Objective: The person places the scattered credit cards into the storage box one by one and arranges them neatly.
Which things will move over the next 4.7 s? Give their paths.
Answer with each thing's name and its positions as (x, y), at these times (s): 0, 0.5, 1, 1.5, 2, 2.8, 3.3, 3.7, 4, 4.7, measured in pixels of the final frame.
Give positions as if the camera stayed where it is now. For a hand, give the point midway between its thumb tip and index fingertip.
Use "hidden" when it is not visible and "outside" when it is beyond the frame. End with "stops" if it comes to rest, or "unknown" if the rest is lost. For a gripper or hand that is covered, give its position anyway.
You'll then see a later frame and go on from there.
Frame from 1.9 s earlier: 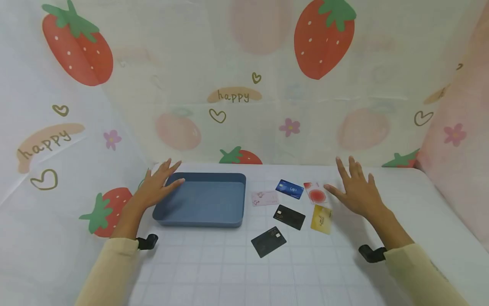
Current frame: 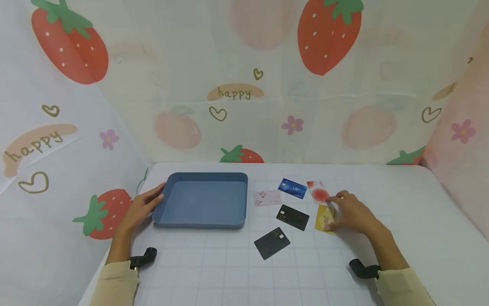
gold credit card: (325, 219) (325, 219) (326, 219) (327, 219) (329, 220) (331, 224) (324, 224) (317, 220) (310, 214) (294, 209)
right hand: (317, 211) (317, 210) (317, 212) (318, 212) (322, 210) (322, 207) (317, 209) (311, 204) (307, 200) (295, 197)

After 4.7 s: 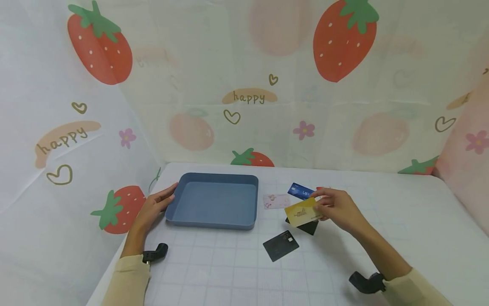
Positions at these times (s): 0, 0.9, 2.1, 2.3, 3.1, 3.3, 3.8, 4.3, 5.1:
gold credit card: (303, 212) (274, 202) (242, 194) (237, 193) (223, 191) (220, 192) (212, 191) (208, 193) (204, 194)
right hand: (305, 200) (278, 192) (248, 185) (243, 185) (228, 183) (225, 183) (219, 183) (214, 186) (211, 187)

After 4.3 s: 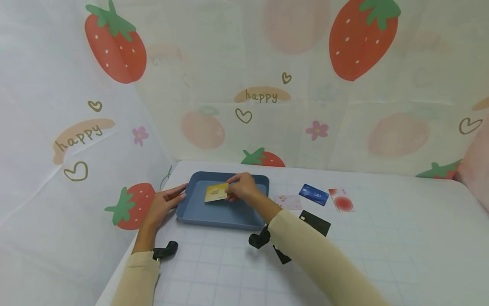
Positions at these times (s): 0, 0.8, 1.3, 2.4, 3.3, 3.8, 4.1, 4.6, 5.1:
gold credit card: (218, 192) (215, 193) (210, 190) (206, 188) stops
right hand: (224, 185) (221, 186) (219, 185) (214, 185) (214, 188) (218, 191) (226, 193) (246, 196) (262, 199)

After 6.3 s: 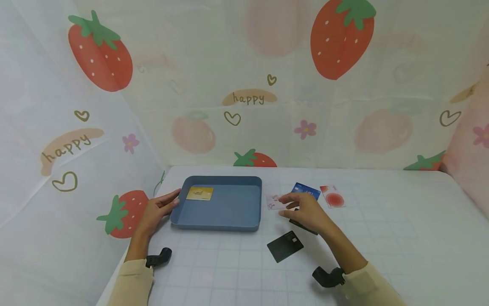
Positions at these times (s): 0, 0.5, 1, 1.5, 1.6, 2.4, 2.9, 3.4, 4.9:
black credit card: (285, 247) (285, 247) (283, 246) (284, 246) (284, 246) (288, 246) (290, 234) (290, 209) (286, 206)
right hand: (274, 203) (276, 230) (279, 238) (281, 240) (282, 239) (283, 230) (287, 221) (290, 203) (289, 198)

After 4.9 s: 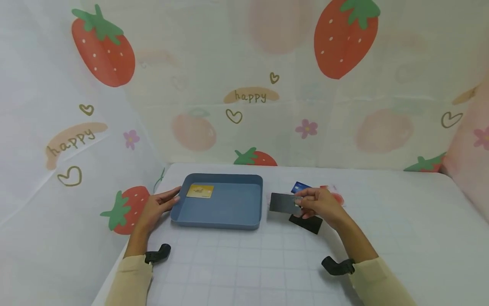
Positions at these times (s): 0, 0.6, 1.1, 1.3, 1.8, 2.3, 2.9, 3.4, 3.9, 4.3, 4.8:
black credit card: (286, 204) (276, 197) (262, 193) (258, 192) (245, 191) (238, 187) (228, 184) (227, 187) (227, 191) stops
right hand: (289, 196) (280, 191) (267, 185) (263, 184) (250, 184) (242, 179) (234, 177) (232, 180) (231, 183) stops

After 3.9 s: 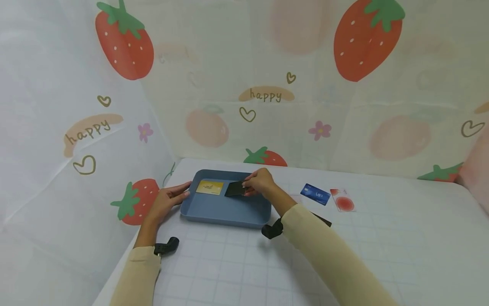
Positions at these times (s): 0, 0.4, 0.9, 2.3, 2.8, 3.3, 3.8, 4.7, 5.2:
right hand: (241, 181) (241, 183) (239, 183) (241, 182) (240, 182) (238, 184) (240, 190) (258, 201) (273, 210)

